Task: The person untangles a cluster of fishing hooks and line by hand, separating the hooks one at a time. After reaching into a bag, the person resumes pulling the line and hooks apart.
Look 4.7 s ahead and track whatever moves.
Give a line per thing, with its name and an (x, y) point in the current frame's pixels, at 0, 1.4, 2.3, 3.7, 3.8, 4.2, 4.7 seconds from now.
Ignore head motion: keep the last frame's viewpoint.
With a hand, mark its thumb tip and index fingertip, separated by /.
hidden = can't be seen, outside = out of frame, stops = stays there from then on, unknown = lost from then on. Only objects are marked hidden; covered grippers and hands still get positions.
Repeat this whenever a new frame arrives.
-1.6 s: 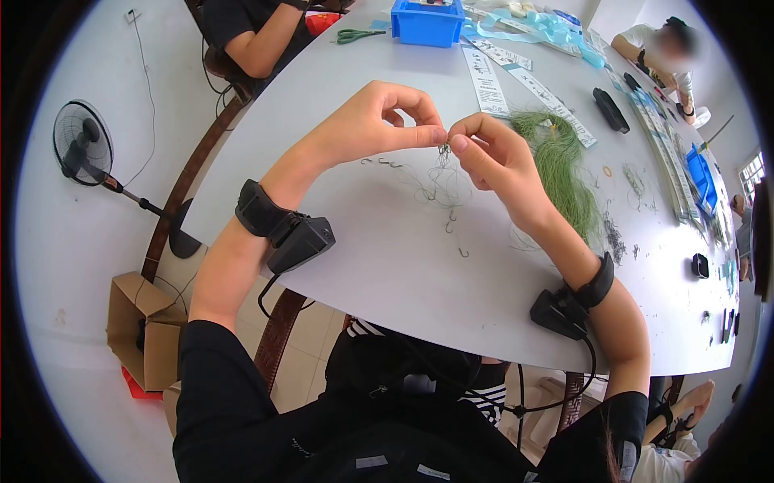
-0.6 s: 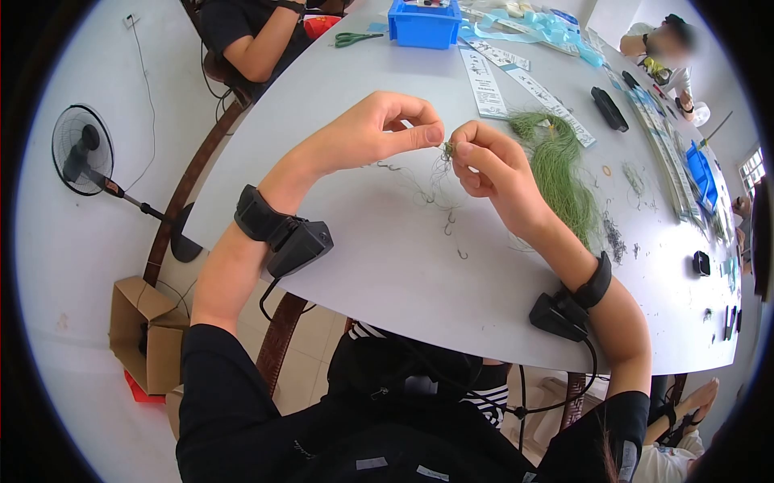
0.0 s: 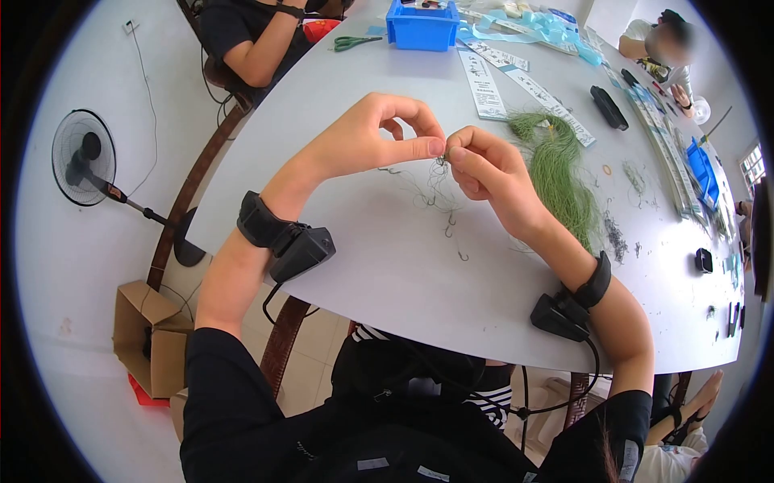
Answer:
tangled cluster of fishing hooks and green line: (441, 165) (439, 149) (445, 151) (452, 162) (451, 163) (456, 156) (457, 148)
left hand: (442, 143)/(432, 149) (444, 119)/(428, 139) (448, 118)/(432, 140) (431, 127)/(418, 137) (432, 115)/(422, 132) (449, 135)/(441, 156) (419, 80)/(417, 112)
right hand: (454, 149)/(449, 159) (442, 156)/(459, 153) (457, 146)/(465, 141) (462, 140)/(452, 158) (460, 141)/(452, 158) (468, 134)/(465, 149) (471, 132)/(469, 146)

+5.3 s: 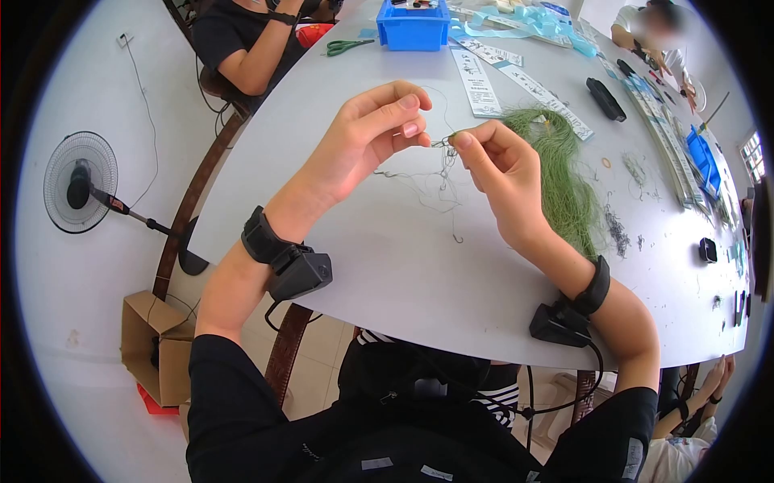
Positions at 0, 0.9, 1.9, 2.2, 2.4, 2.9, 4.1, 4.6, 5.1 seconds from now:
tangled cluster of fishing hooks and green line: (446, 152) (448, 155) (457, 156) (462, 149) (449, 157) (435, 160) (439, 170) (438, 177) (451, 167)
left hand: (414, 94)/(424, 111) (442, 145)/(438, 138) (421, 106)/(425, 122) (401, 91)/(418, 107) (391, 88)/(403, 108) (400, 87)/(425, 78) (433, 130)/(452, 111) (427, 122)/(441, 104) (444, 155)/(446, 131)
right hand: (458, 139)/(457, 149) (463, 140)/(454, 146) (473, 138)/(475, 139) (494, 132)/(494, 137) (491, 126)/(489, 133) (447, 148)/(441, 153) (441, 155)/(439, 161) (440, 159)/(434, 174) (455, 145)/(455, 158)

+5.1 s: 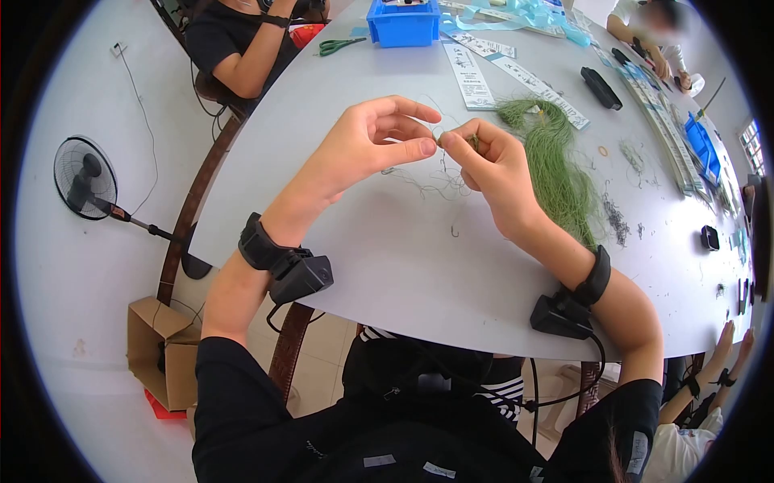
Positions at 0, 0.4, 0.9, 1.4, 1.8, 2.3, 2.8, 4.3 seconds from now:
left hand: (435, 148)/(437, 124) (440, 152)/(437, 124) (438, 155)/(438, 131) (435, 161)/(441, 138) (430, 159)/(439, 141) (420, 134)/(427, 127) (418, 133)/(417, 131) (429, 145)/(431, 133)
right hand: (446, 137)/(447, 151) (448, 133)/(447, 149) (454, 128)/(449, 141) (462, 123)/(458, 136) (472, 117)/(470, 131) (439, 144)/(432, 155) (446, 135)/(443, 147) (443, 145)/(452, 151)

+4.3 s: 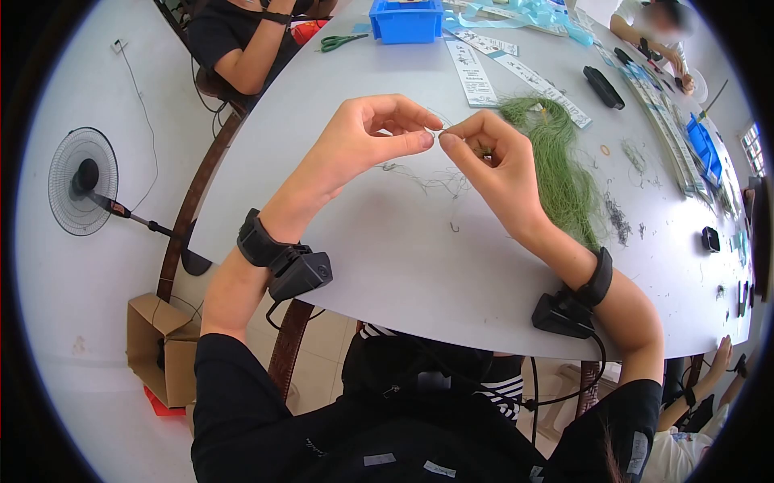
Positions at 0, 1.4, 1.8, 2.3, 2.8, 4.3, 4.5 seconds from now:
tangled cluster of fishing hooks and green line: (443, 150) (466, 171) (420, 163) (463, 165) (473, 118) (474, 136) (467, 133)
left hand: (432, 141)/(433, 129) (434, 177)/(439, 166) (366, 82)/(373, 80) (349, 69)/(361, 64) (416, 158)/(433, 170) (409, 156)/(413, 143) (455, 141)/(466, 103)
right hand: (446, 141)/(454, 148) (498, 113)/(465, 126) (422, 202)/(406, 208) (464, 106)/(446, 127) (466, 49)/(445, 93) (480, 86)/(451, 83) (481, 94)/(443, 76)

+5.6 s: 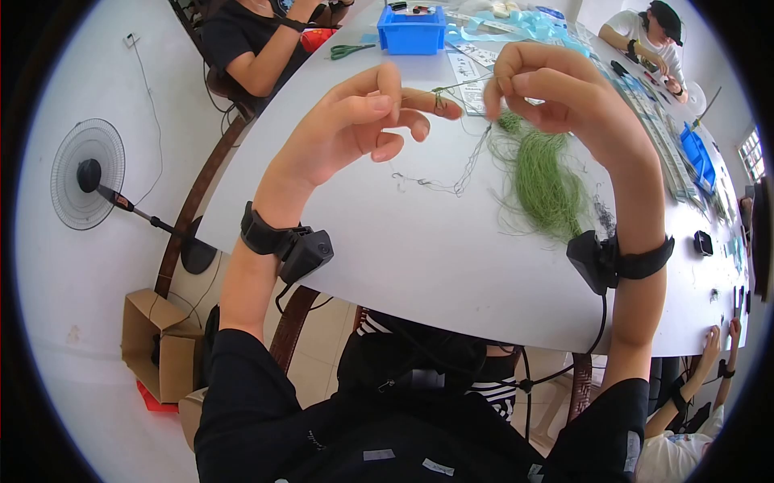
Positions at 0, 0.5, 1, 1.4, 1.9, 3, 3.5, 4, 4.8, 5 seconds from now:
tangled cluster of fishing hooks and green line: (474, 123) (461, 112) (451, 98) (452, 89) (405, 168) (403, 184) hidden hidden (426, 157) (455, 151)
left hand: (390, 92)/(383, 115) (343, 63)/(338, 87) (351, 59)/(343, 82) (372, 70)/(361, 92) (400, 88)/(386, 101) (407, 102)/(398, 117) unknown
right hand: (520, 86)/(506, 104) (498, 104)/(490, 119) (502, 83)/(498, 102) (511, 63)/(495, 66) (487, 365)/(487, 353) (413, 381)/(400, 370) unknown

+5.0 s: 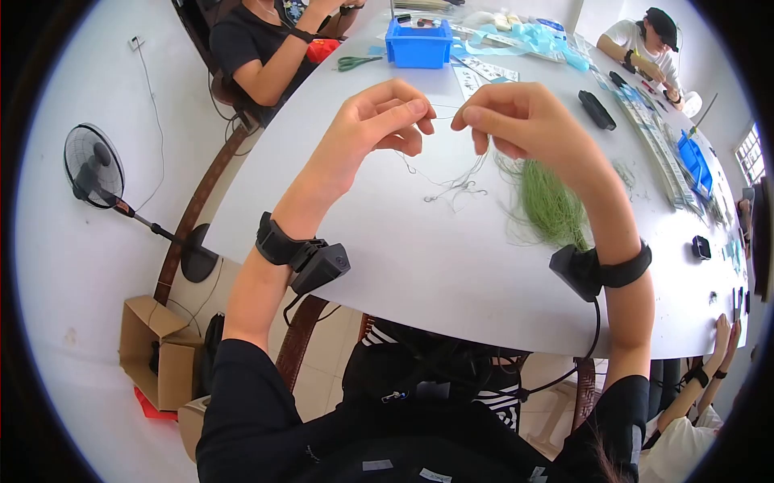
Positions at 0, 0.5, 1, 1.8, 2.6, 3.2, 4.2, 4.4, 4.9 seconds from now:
tangled cluster of fishing hooks and green line: (469, 167) (498, 139) (498, 149) (475, 199) (481, 179) (488, 151) (468, 158) (466, 161) (459, 161)
left hand: (422, 99)/(423, 116) (401, 93)/(408, 110) (405, 95)/(413, 110) (402, 88)/(412, 106) (412, 96)/(426, 109) (369, 81)/(376, 97) (442, 141)/(440, 139) (456, 160)/(445, 153) (448, 154)/(441, 151)
right hand: (468, 119)/(462, 129) (503, 119)/(503, 127) (495, 106)/(492, 104) (436, 176)/(440, 180) (445, 136)/(436, 134) (478, 116)/(468, 111) (472, 137)/(474, 138) (466, 140)/(470, 144) (463, 144)/(466, 147)

